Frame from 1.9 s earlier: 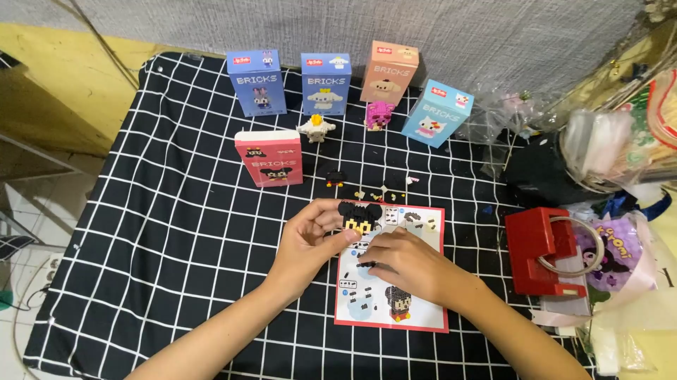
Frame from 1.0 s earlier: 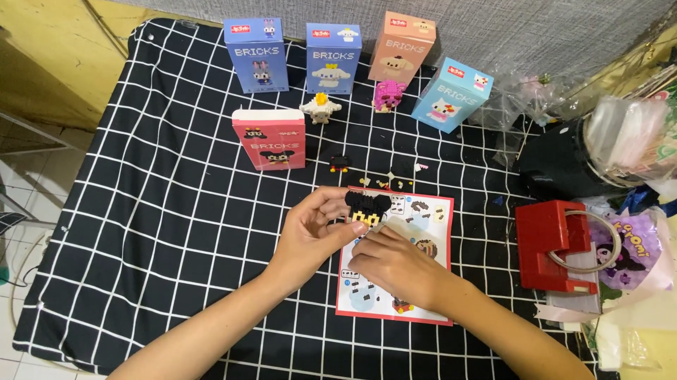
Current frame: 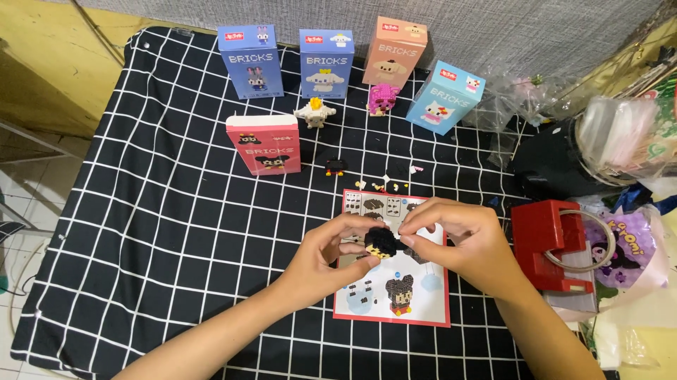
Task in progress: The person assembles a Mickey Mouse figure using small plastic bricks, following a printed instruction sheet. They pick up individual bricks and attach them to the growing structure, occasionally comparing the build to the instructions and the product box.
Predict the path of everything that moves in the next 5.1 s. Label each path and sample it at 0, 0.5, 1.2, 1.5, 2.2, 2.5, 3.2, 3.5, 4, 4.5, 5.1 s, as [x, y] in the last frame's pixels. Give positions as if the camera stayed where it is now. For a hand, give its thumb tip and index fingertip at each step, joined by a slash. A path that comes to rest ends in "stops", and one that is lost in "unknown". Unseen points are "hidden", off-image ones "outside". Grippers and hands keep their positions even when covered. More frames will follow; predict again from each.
right hand: [406, 240]/[401, 236] [406, 241]/[402, 226] [407, 247]/[400, 217] [405, 246]/[398, 214] [399, 229]/[399, 204] [399, 228]/[401, 205] [401, 226]/[402, 203] [400, 225]/[404, 202] [396, 229]/[403, 211] [406, 232]/[401, 197] [400, 236]/[387, 232]

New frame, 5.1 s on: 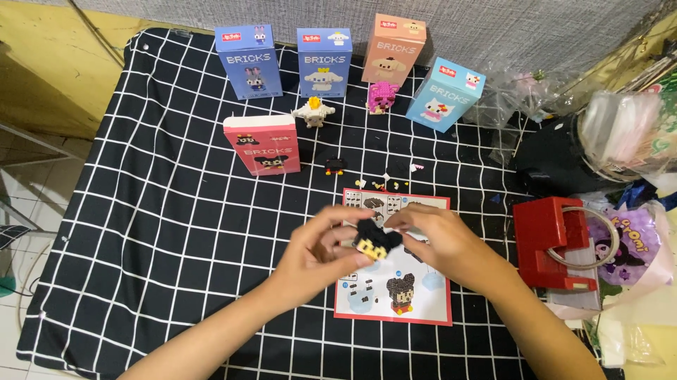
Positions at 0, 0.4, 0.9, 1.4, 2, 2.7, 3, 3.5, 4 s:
black and yellow brick Mickey Mouse head: [376, 240] [350, 212] [359, 214] [385, 250] [387, 260] [386, 258] [387, 259] [387, 260] [388, 265]
tiny black brick: hidden hidden hidden [396, 232] [390, 245] [390, 242] [391, 241] [392, 241] hidden
left hand: [371, 262]/[370, 213] [351, 234]/[337, 195] [359, 236]/[348, 195] [379, 272]/[376, 227] [381, 280]/[383, 242] [382, 277]/[384, 239] [381, 279]/[383, 241] [381, 280]/[384, 242] [382, 287]/[392, 244]
right hand: [401, 235]/[387, 230] [376, 245]/[371, 247] [357, 240]/[354, 239] [400, 239]/[397, 232] [393, 254]/[389, 245] [396, 250]/[389, 241] [398, 247]/[387, 238] [399, 248]/[390, 240] [402, 253]/[395, 228]

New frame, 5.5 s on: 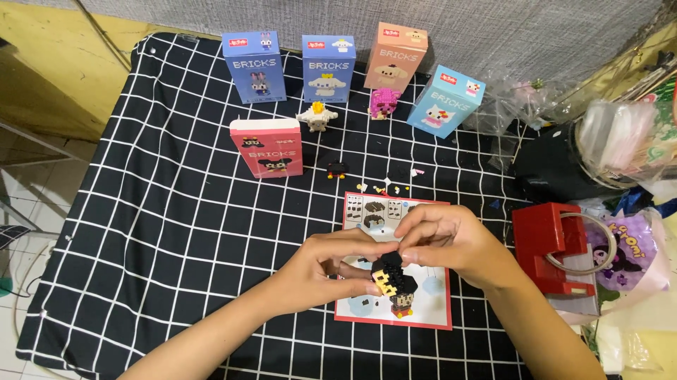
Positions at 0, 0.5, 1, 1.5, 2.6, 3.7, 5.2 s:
black and yellow brick Mickey Mouse head: [391, 275] [391, 277] [374, 249] [381, 250] [376, 254] [369, 234] [414, 228]
left hand: [377, 295]/[393, 244] [378, 294]/[394, 247] [370, 275]/[358, 231] [372, 272]/[372, 238] [372, 274]/[370, 234] [366, 244]/[364, 193] [402, 246]/[422, 211]
right hand: [403, 257]/[396, 239] [401, 259]/[396, 243] [384, 275]/[385, 228] [381, 271]/[380, 253] [384, 264]/[384, 238] [383, 238]/[374, 228] [379, 270]/[368, 264]

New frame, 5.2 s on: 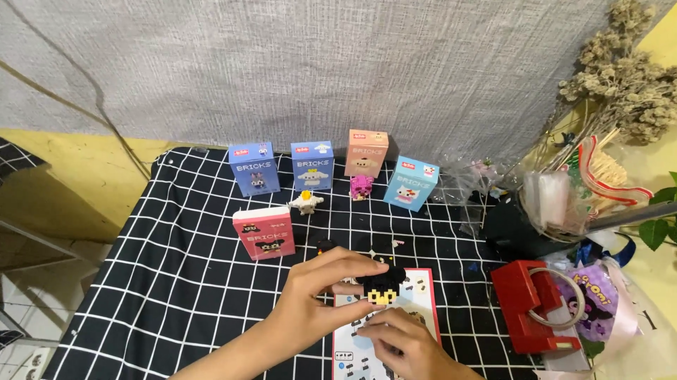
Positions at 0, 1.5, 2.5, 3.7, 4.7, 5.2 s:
black and yellow brick Mickey Mouse head: [382, 285] [392, 247] [402, 258] [404, 259] [406, 260] [404, 266]
left hand: [375, 302]/[386, 269] [381, 261]/[399, 235] [389, 261]/[405, 241] [394, 265]/[411, 243] [394, 274]/[410, 244] [392, 279]/[406, 249]
right hand: [370, 339]/[358, 332] [440, 263]/[448, 238] [421, 257]/[431, 245] [423, 253]/[433, 240] [426, 262]/[429, 239] [415, 264]/[417, 244]

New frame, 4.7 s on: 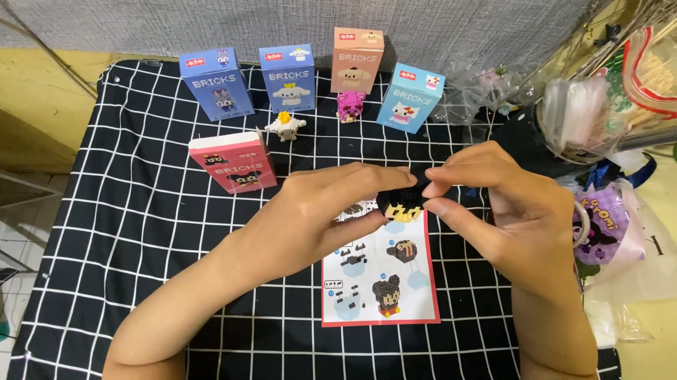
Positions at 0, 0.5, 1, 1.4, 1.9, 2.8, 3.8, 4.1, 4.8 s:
black and yellow brick Mickey Mouse head: [403, 202] [400, 208] [397, 210] [398, 230] [398, 232] [403, 240] [401, 255] [405, 257] [401, 273]
left hand: [388, 219]/[409, 182] [385, 222]/[404, 188] [383, 225]/[402, 192] [388, 246]/[406, 208] [385, 252]/[406, 211] [383, 255]/[396, 228] [380, 272]/[397, 244] [383, 273]/[399, 245] [378, 289]/[397, 259]
right hand: [426, 202]/[433, 175] [414, 205]/[417, 181] [417, 205]/[417, 196] [415, 218]/[412, 212] [414, 226]/[410, 219] [421, 232]/[421, 230] [430, 256]/[426, 257] [425, 260]/[430, 253] [415, 274]/[447, 281]

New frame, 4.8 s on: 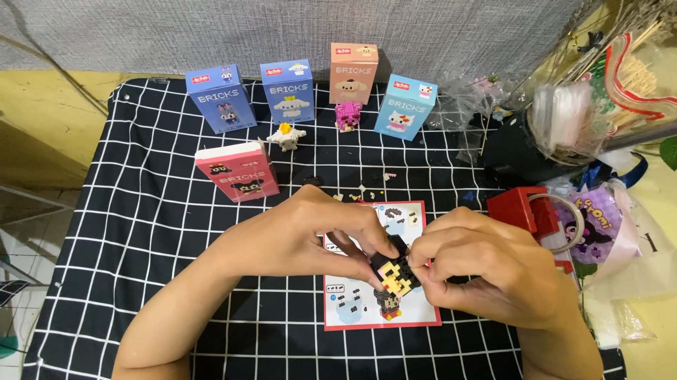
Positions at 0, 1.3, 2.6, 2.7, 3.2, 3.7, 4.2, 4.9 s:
black and yellow brick Mickey Mouse head: [395, 269] [404, 221] [366, 176] [363, 179] [360, 179] [355, 168] [365, 173] [392, 205]
left hand: [373, 284]/[391, 256] [382, 233]/[405, 201] [358, 195]/[358, 157] [361, 195]/[355, 158] [354, 188]/[351, 162] [353, 182]/[346, 151] [352, 178]/[362, 158] [376, 212]/[395, 190]
right hand: [409, 272]/[437, 275] [402, 257]/[423, 203] [369, 279]/[365, 280] [365, 289]/[364, 289] [372, 260]/[383, 271] [366, 244]/[381, 253] [368, 252]/[378, 266] [439, 219]/[447, 215]

